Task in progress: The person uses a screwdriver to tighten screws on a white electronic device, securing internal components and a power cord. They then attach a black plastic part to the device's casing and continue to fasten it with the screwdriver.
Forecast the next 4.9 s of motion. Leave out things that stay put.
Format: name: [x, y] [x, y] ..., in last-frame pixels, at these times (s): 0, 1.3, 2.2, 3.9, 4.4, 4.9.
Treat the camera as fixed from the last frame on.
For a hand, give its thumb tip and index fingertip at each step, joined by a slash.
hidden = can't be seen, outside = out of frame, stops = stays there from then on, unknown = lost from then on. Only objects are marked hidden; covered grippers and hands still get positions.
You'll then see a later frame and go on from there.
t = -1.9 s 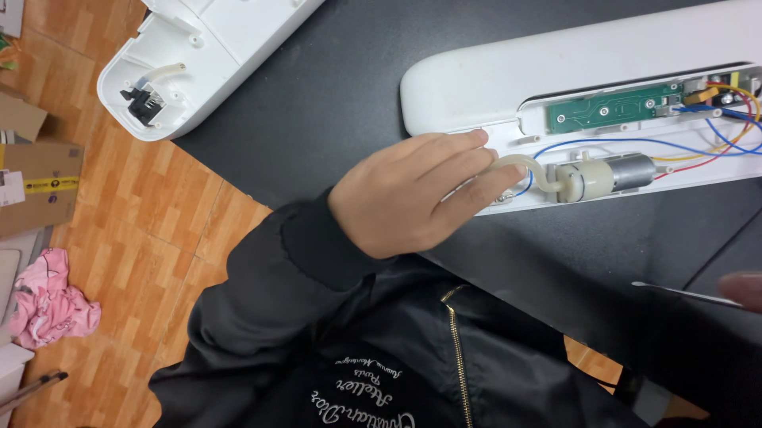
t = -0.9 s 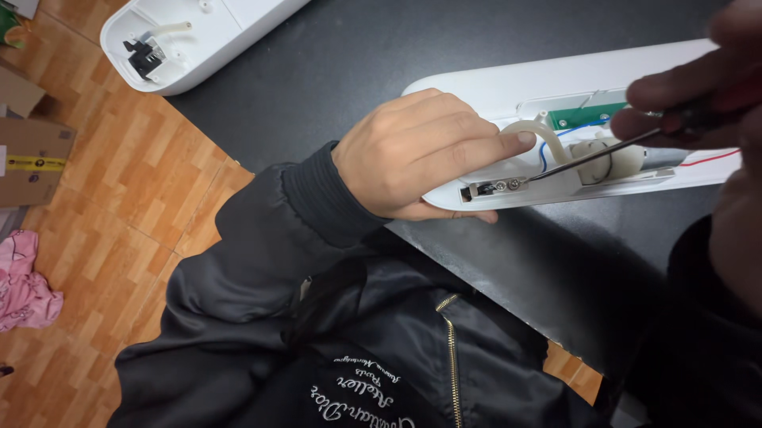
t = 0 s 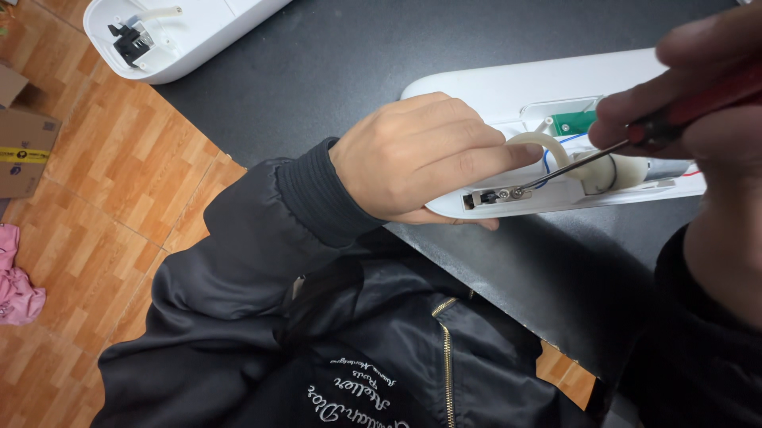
white device with exposed circuit board and cord: [583, 131] [577, 129] [568, 126] [596, 127] [622, 137] [615, 132]
red-handled screwdriver: [649, 133] [637, 150] [608, 167] hidden hidden [609, 196]
left hand: [505, 213]/[528, 155] [498, 172]/[538, 167] [497, 170]/[539, 168] [504, 174]/[536, 172] [498, 178]/[537, 177] [494, 184]/[538, 178]
right hand: [697, 89]/[668, 48] [672, 152]/[748, 10] [604, 166]/[699, 68] unknown

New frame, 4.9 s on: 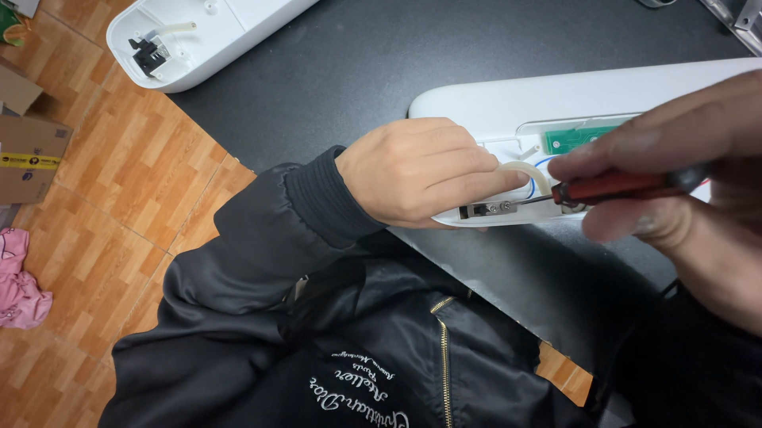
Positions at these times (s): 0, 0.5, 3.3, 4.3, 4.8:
white device with exposed circuit board and cord: [589, 133] [578, 103] [620, 145] stops
red-handled screwdriver: [583, 190] [584, 189] [598, 228] hidden hidden
left hand: [482, 182]/[522, 176] [475, 204]/[521, 175] [500, 200]/[490, 195] stops
right hand: [609, 223]/[624, 151] [615, 210]/[639, 113] [563, 265]/[596, 207] unknown

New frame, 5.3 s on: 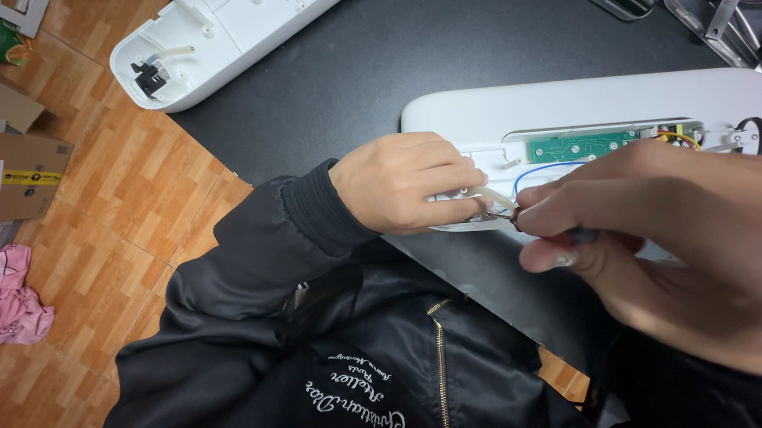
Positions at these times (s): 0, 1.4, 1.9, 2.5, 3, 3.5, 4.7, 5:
white device with exposed circuit board and cord: [595, 143] [584, 151] [598, 143] [542, 205] [520, 213] [555, 209] [566, 205] [567, 205]
red-handled screwdriver: [519, 218] outside [753, 249] outside outside outside hidden hidden
left hand: [488, 202]/[470, 199] [459, 204]/[460, 179] [454, 183]/[449, 156] [413, 229]/[423, 201] [405, 225]/[424, 209] [427, 202]/[456, 195] [434, 197]/[458, 188] [435, 197]/[458, 189]
right hand: [539, 235]/[526, 237] outside [746, 261]/[758, 256] [747, 256]/outside [716, 242]/outside outside [738, 162]/[748, 150] [736, 161]/[750, 147]

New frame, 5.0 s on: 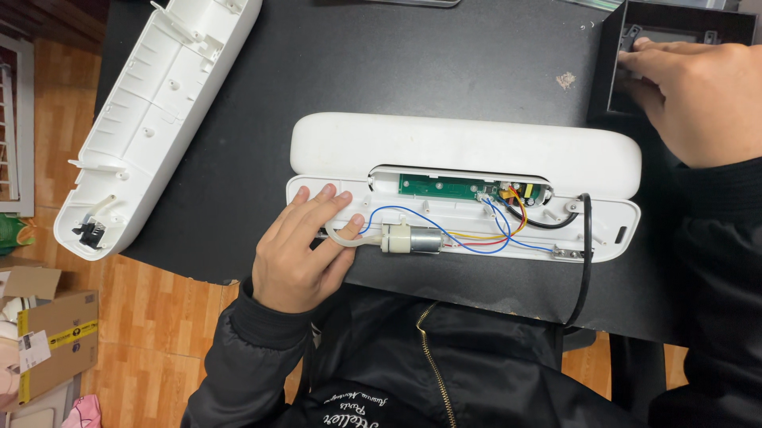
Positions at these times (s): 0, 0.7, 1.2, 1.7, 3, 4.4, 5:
red-handled screwdriver: hidden hidden hidden [655, 83] [715, 175] [748, 168] [700, 167]
small black plastic latch: [630, 39] [631, 39] [632, 43] [632, 70] [699, 149] [659, 135] [644, 130]
right hand: [618, 74]/[622, 57] [624, 75]/[624, 56] [622, 79]/[627, 57] [633, 74]/[638, 54] [711, 145]/[677, 114] [643, 143]/[662, 134] [623, 136]/[638, 130]

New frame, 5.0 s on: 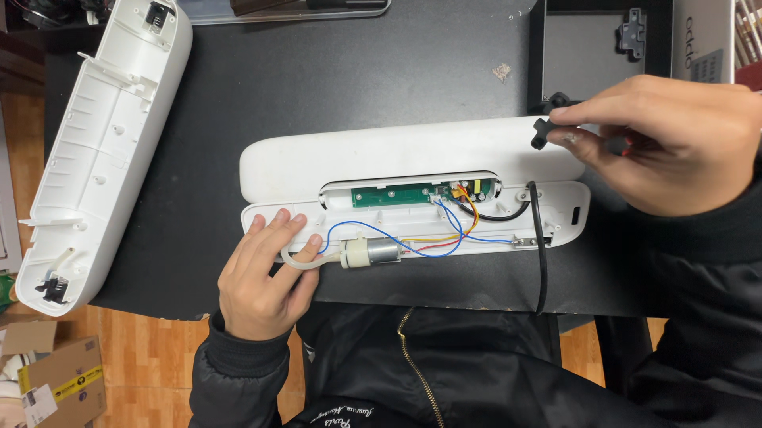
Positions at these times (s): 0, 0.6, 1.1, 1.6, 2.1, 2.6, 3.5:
white device with exposed circuit board and cord: [412, 195] [413, 197] [404, 200] [396, 205] [373, 178] [357, 158] [332, 194]
red-handled screwdriver: [619, 146] [586, 153] [578, 154] [581, 158] [581, 153] [605, 158] [587, 342]
small black plastic latch: [548, 121] [536, 124] [527, 125] [529, 131] [529, 125] [562, 126] [555, 346]
left hand: [308, 251]/[319, 240] [310, 251]/[318, 240] [305, 255]/[315, 241] [301, 248]/[305, 235] [269, 215]/[282, 206] [248, 187]/[260, 169] [133, 233]/[6, 182]
right hand: [546, 125]/[558, 117] [563, 111]/[540, 122] [550, 115]/[526, 122] [557, 115]/[535, 125] [557, 110]/[537, 118] [588, 117]/[552, 99] [549, 363]/[549, 332]

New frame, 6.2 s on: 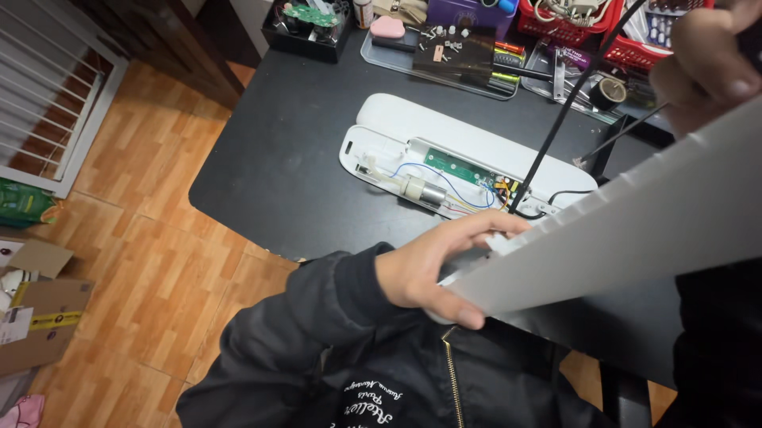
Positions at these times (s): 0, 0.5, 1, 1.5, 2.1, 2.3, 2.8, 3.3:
white device with exposed circuit board and cord: [464, 170] [464, 170] [464, 170] [464, 170] [443, 156] [387, 138] [341, 113] [366, 116]
red-handled screwdriver: [637, 122] [642, 190] [427, 289] [705, 241] [653, 207] [582, 178] [522, 141] [640, 168]
long white casing cover: [637, 220] [473, 69] outside outside [226, 62] [177, 79] [238, 61] [342, 112]
left hand: [480, 320]/[533, 233] [434, 211]/[480, 143] outside outside [292, 208]/[315, 123] [272, 227]/[270, 124] [297, 236]/[274, 146] [292, 251]/[278, 195]
right hand: outside/[732, 25] [624, 139]/[582, 112] [392, 311]/[392, 226] [519, 255]/[547, 217] [524, 227]/[533, 166] [470, 203]/[473, 146] [426, 159]/[432, 104] [512, 150]/[537, 150]

